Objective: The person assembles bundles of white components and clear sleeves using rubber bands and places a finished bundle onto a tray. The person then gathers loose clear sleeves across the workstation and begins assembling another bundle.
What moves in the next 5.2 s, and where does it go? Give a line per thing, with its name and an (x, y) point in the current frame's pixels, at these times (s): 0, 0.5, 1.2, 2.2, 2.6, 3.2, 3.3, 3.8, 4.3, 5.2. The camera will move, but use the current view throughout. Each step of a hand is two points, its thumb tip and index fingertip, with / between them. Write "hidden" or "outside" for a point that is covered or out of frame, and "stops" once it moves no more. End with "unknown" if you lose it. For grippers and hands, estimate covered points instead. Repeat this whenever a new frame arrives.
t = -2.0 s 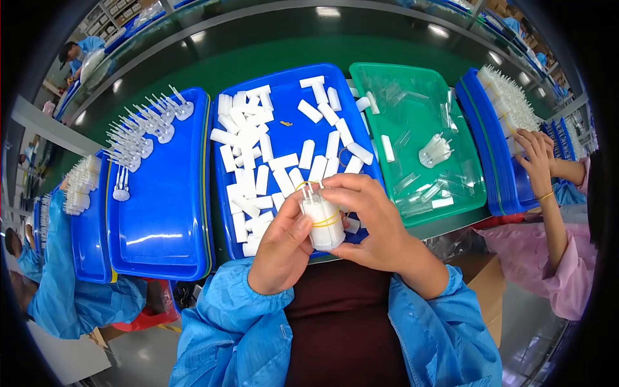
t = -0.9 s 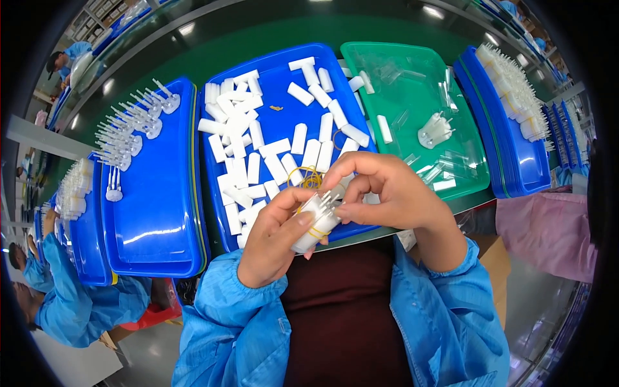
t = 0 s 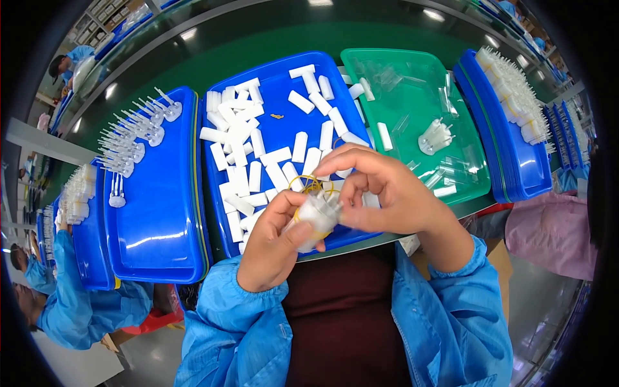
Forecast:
rubber-banded bundle of white components: (317, 217) (318, 216) (311, 228) (346, 230) (551, 164) (530, 156) stops
pronged holder with white components: (435, 136) (435, 136) (435, 136) (435, 136) (435, 136) (435, 136) (435, 136) (386, 193) (304, 213) (286, 213)
left hand: (307, 218)/(317, 200) (301, 211)/(325, 194) (285, 199)/(330, 200) (312, 231)/(336, 199) (311, 230)/(325, 219) (318, 232)/(328, 222) (322, 238)/(330, 226) (350, 253)/(364, 241) (305, 245)/(304, 241) (286, 243)/(282, 235)
right hand: (340, 225)/(323, 182) (327, 239)/(309, 189) (319, 254)/(301, 197) (349, 265)/(336, 205) (543, 153)/(559, 157) (443, 150)/(459, 111) (430, 155)/(438, 113) (395, 185)/(400, 164) (370, 153)/(365, 128) (338, 140)/(329, 138)

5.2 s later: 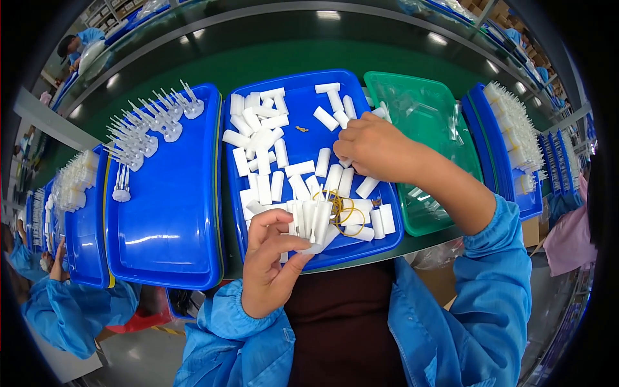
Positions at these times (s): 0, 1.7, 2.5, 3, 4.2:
pronged holder with white components: (311, 224) (340, 237) (336, 245) (312, 235) (322, 234)
white wedge-shaped component: hidden (357, 205) (342, 249) hidden hidden
white wedge-shaped component: (326, 118) (326, 118) (326, 118) (325, 116) (339, 176)
left hand: (309, 254)/(308, 245) (331, 266)/(334, 257) (323, 270)/(320, 251) (310, 265)/(308, 259) (319, 263)/(328, 259)
right hand: (357, 158)/(350, 156) (377, 217)/(376, 205) (362, 245)/(364, 239) (329, 119)/(320, 107) (348, 170)/(340, 152)

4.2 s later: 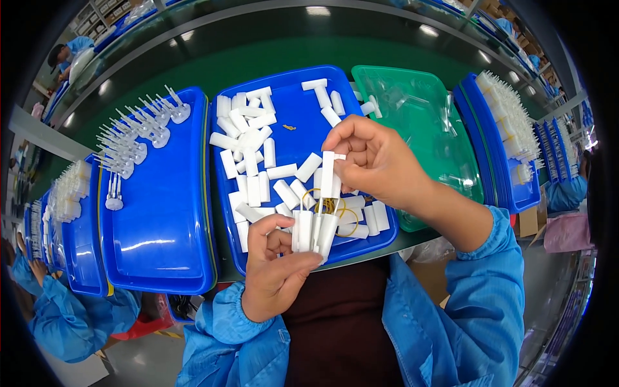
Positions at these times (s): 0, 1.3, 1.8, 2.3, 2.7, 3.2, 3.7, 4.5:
pronged holder with white components: (313, 234) (325, 236) (332, 227) (329, 232) (325, 239) (315, 239) (314, 234) (317, 229)
white wedge-shaped component: (328, 174) (335, 231) (340, 231) hidden hidden hidden hidden hidden
clear plastic sleeve: hidden hidden hidden (416, 139) (416, 139) hidden hidden (357, 212)
left hand: (312, 263)/(320, 260) (320, 266)/(320, 255) (320, 258)/(313, 236) (326, 249)/(327, 223) (325, 257)/(328, 236) (315, 253)/(317, 230) (317, 248)/(321, 223) (326, 244)/(326, 222)
right hand: (336, 168)/(327, 150) (346, 220)/(342, 213) (348, 222)/(348, 218) (344, 254)/(347, 244) (359, 263)/(356, 248) (415, 155)/(408, 146) (419, 172)/(418, 157) (360, 218)/(354, 190)

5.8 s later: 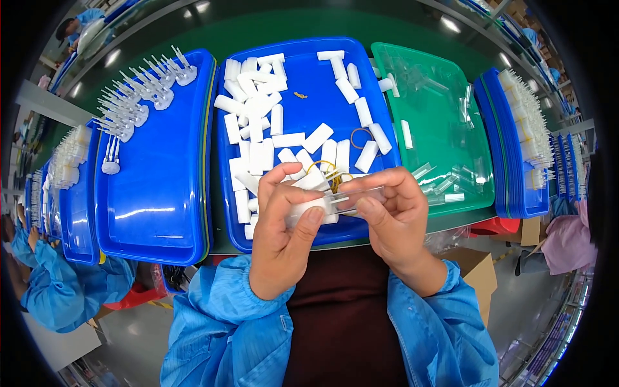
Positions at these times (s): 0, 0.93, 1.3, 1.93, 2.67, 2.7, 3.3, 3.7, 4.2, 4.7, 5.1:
pronged holder with white components: (309, 201) (306, 203) (312, 209) (333, 221) (321, 199) (320, 198) (318, 194) (328, 202) (323, 208) stops
clear plastic sleeve: (356, 199) (351, 200) (361, 202) (343, 234) hidden hidden hidden hidden hidden hidden hidden
clear plastic sleeve: hidden hidden hidden hidden hidden hidden hidden (427, 155) (386, 171) (370, 177) (383, 181)
left hand: (320, 213)/(321, 199) (315, 214)/(313, 199) (299, 234)/(319, 199) (313, 339)/(284, 174) (313, 211)/(320, 188) (308, 204)/(316, 181) (301, 190)/(317, 174) (326, 217)/(325, 187) (326, 224)/(327, 201) stops
right hand: (358, 206)/(363, 182) (355, 202)/(354, 179) (365, 204)/(362, 186) (348, 240)/(347, 221) (441, 136)/(445, 127) (449, 133)/(454, 124) (447, 150)/(445, 130) (420, 172)/(414, 156) (379, 186)/(375, 141) (373, 190)/(364, 149) (380, 182)/(380, 152)

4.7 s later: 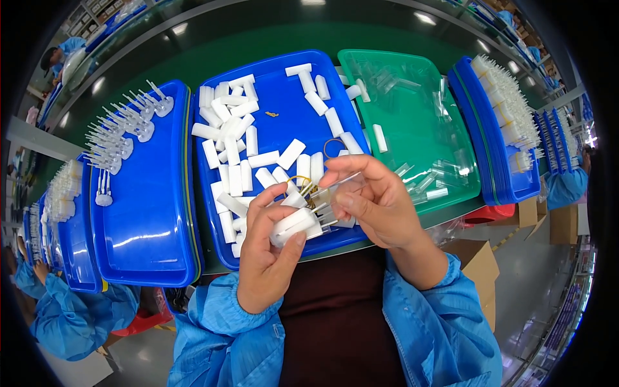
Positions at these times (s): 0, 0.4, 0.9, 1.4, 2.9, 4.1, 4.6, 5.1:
pronged holder with white components: (298, 221) (298, 222) (302, 222) (295, 220) (300, 221) (304, 231) (320, 235) (315, 230)
clear plastic sleeve: (340, 188) (354, 189) (338, 199) (333, 206) (334, 211) hidden hidden hidden
left hand: (303, 235)/(300, 213) (304, 235)/(302, 215) (308, 239)/(305, 216) (308, 232)/(301, 215) (309, 230)/(304, 220) (313, 257)/(305, 214) (323, 256)/(315, 223) (316, 246)/(306, 223)
right hand: (344, 200)/(332, 161) (350, 191)/(348, 162) (338, 199)/(329, 165) (339, 207)/(331, 188) (345, 211)/(334, 186) (321, 260)/(319, 248) (339, 272)/(335, 265) (435, 131)/(436, 112)

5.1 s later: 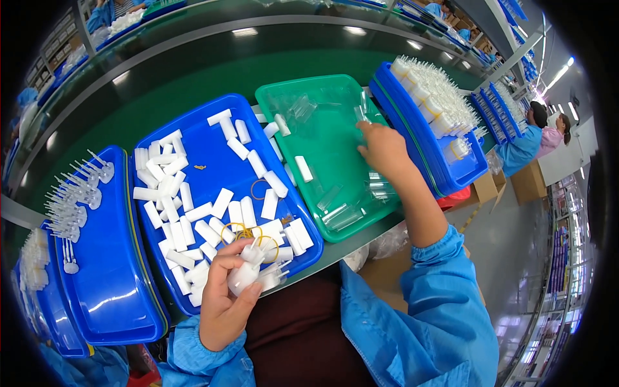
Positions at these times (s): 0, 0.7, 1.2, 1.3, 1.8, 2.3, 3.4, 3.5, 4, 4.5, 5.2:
pronged holder with white components: (254, 271) (250, 262) (237, 263) (236, 263) (236, 264) (233, 262) (238, 262) stops
clear plastic sleeve: hidden (332, 187) (272, 230) (267, 232) (259, 244) (262, 249) (262, 257) (261, 258) (259, 263) (262, 255) (265, 254)
left hand: (259, 284)/(245, 266) (258, 275)/(247, 255) (251, 273)/(240, 257) (251, 274)/(240, 258) (252, 274)/(239, 259) (248, 273)/(237, 259) stops
right hand: (362, 145)/(360, 126) (310, 195)/(314, 167) (276, 238)/(267, 200) (271, 241)/(261, 207) (261, 248)/(250, 221) (264, 256)/(257, 235) (268, 261)/(264, 240) (269, 260)/(264, 240) (270, 261)/(262, 243) (273, 257)/(260, 236) (274, 258)/(271, 241)

